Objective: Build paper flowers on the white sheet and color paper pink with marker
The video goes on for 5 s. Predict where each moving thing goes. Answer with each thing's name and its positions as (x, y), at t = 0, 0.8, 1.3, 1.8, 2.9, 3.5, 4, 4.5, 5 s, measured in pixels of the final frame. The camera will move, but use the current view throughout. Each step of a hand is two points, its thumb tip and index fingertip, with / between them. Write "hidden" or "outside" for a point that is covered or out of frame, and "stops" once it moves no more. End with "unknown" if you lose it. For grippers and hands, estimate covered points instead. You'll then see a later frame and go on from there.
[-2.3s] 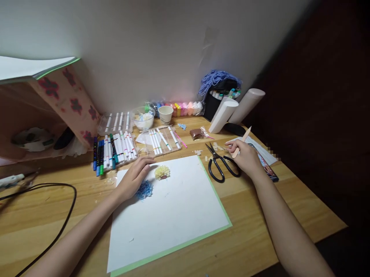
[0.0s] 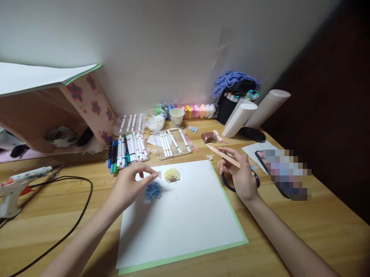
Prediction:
wooden craft stick: (224, 156) (197, 185) (192, 186) (194, 186) (190, 186) (180, 173) (183, 174) (181, 174) (180, 177)
small pale yellow paper petal: (158, 174) (172, 181) (171, 181) (172, 181) (169, 181) hidden hidden hidden hidden
left hand: (158, 173)/(156, 177) (167, 182)/(169, 185) (165, 182)/(167, 186) (166, 181)/(168, 184) (150, 167)/(149, 175) stops
right hand: (241, 152)/(220, 152) (202, 175)/(194, 186) (194, 179)/(189, 187) (195, 180)/(189, 188) (189, 181)/(186, 187) (174, 164)/(179, 178) (177, 166)/(181, 180) (175, 166)/(180, 179) (174, 169)/(180, 182)

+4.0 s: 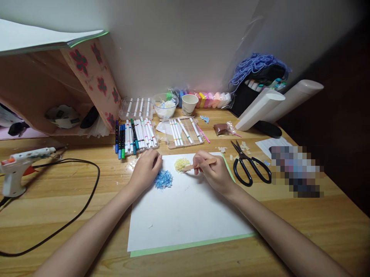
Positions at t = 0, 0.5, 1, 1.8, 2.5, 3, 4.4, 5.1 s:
wooden craft stick: (200, 165) (198, 164) (198, 167) (194, 165) (253, 150) (294, 145) (277, 151) (224, 162)
small pale yellow paper petal: hidden hidden hidden hidden hidden hidden (251, 144) (202, 163)
left hand: (161, 156)/(158, 164) (161, 156)/(159, 164) (161, 156)/(158, 165) (161, 156)/(158, 164) (165, 151)/(165, 160) (230, 150)/(226, 145) (251, 144)/(248, 144) (201, 164)/(199, 159)
right hand: (195, 156)/(196, 171) (193, 156)/(195, 170) (192, 158)/(195, 173) (188, 157)/(194, 171) (252, 146)/(240, 147) (295, 138)/(282, 140) (258, 144)/(261, 147) (208, 164)/(215, 166)

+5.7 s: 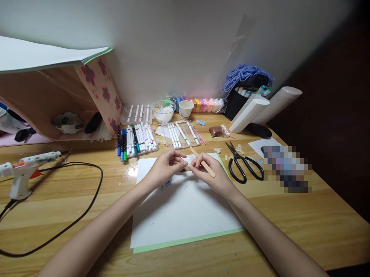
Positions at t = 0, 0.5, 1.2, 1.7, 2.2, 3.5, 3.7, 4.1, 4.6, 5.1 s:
wooden craft stick: (203, 162) (211, 170) (205, 174) (204, 173) (208, 176) (203, 174) (203, 175) (194, 167) (190, 167) (191, 166)
small pale yellow paper petal: (188, 166) (181, 171) (181, 170) (182, 170) (182, 171) (181, 172) (181, 172) hidden hidden hidden
left hand: (188, 163)/(186, 159) (178, 175)/(179, 169) (178, 176)/(180, 173) (177, 174)/(179, 172) (178, 172)/(178, 170) (162, 153)/(161, 156) stops
right hand: (190, 166)/(198, 169) (210, 162)/(201, 169) (204, 165)/(202, 178) (202, 164)/(200, 177) (206, 166)/(203, 180) (202, 164)/(199, 178) (201, 165)/(198, 178) (187, 155)/(191, 173) (178, 150)/(187, 171) (181, 150)/(188, 171)

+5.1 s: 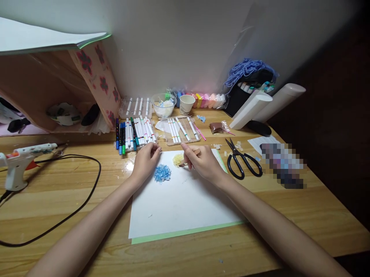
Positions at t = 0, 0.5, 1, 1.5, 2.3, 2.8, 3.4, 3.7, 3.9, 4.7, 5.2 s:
wooden craft stick: (191, 161) (203, 154) (297, 153) (315, 153) (305, 153) (252, 157) (207, 171) (206, 171) (204, 171) (200, 173) (194, 162)
small pale yellow paper petal: hidden hidden hidden hidden (246, 130) (185, 150) (183, 165) (184, 165) (181, 165) (181, 165) hidden
left hand: (160, 148)/(160, 151) (159, 148)/(159, 151) (220, 151)/(217, 148) (243, 141)/(241, 140) (245, 131)/(244, 132) (189, 151)/(185, 152) (181, 165)/(182, 166) (182, 165)/(181, 165) (174, 154)/(172, 156) (162, 147)/(162, 155) (162, 148)/(162, 156)
right hand: (182, 144)/(188, 165) (197, 143)/(198, 161) (302, 140)/(285, 151) (337, 146)/(313, 153) (322, 144)/(297, 151) (252, 147)/(243, 157) (208, 162)/(203, 176) (203, 163)/(199, 175) (204, 163)/(200, 175) (196, 166)/(196, 179) (186, 152)/(194, 169)

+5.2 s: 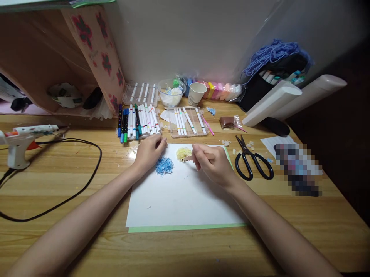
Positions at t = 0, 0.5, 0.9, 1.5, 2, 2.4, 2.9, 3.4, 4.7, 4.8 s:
wooden craft stick: (200, 157) (199, 158) (199, 152) (201, 153) (202, 154) (200, 153) (220, 158) (350, 159) outside outside
left hand: (165, 139)/(165, 147) (165, 139)/(165, 148) (181, 159)/(182, 161) (182, 161)/(183, 162) (181, 161)/(182, 162) (179, 159)/(180, 161) (175, 152)/(177, 159) (251, 139)/(247, 140) (262, 151)/(262, 152) (262, 151)/(263, 152)
right hand: (193, 146)/(199, 165) (192, 146)/(196, 164) (194, 140)/(193, 157) (196, 139)/(196, 157) (196, 141)/(197, 159) (193, 141)/(194, 159) (221, 145)/(213, 163) outside/(343, 158) outside/(369, 163) outside/(367, 163)

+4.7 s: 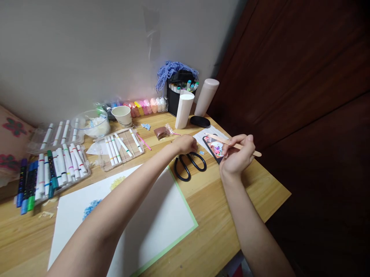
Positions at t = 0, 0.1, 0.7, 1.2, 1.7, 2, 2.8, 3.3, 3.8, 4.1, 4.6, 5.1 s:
wooden craft stick: (234, 145) (233, 144) (234, 146) (194, 155) (140, 197) (140, 193) (137, 191) (137, 195) (136, 195) (135, 195) (115, 199) (116, 201)
small pale yellow paper petal: hidden hidden hidden (138, 163) (111, 209) (111, 207) (112, 197) (111, 195) (110, 198) (111, 201) hidden hidden
left hand: (194, 152)/(195, 151) (194, 152)/(195, 152) (194, 149)/(195, 151) (143, 166)/(142, 163) (113, 212)/(113, 206) (113, 211)/(112, 206) (114, 202)/(115, 196) (114, 199)/(115, 191) (109, 195)/(109, 191) (93, 188)/(100, 188) (90, 188)/(99, 189) (88, 189)/(99, 192)
right hand: (251, 134)/(232, 146) (251, 134)/(232, 146) (250, 134)/(233, 146) (207, 144)/(198, 156) (138, 185)/(138, 201) (138, 181)/(139, 196) (134, 179)/(134, 194) (134, 184)/(135, 200) (132, 186)/(134, 201) (131, 186)/(134, 200) (94, 196)/(114, 207) (101, 196)/(120, 207)

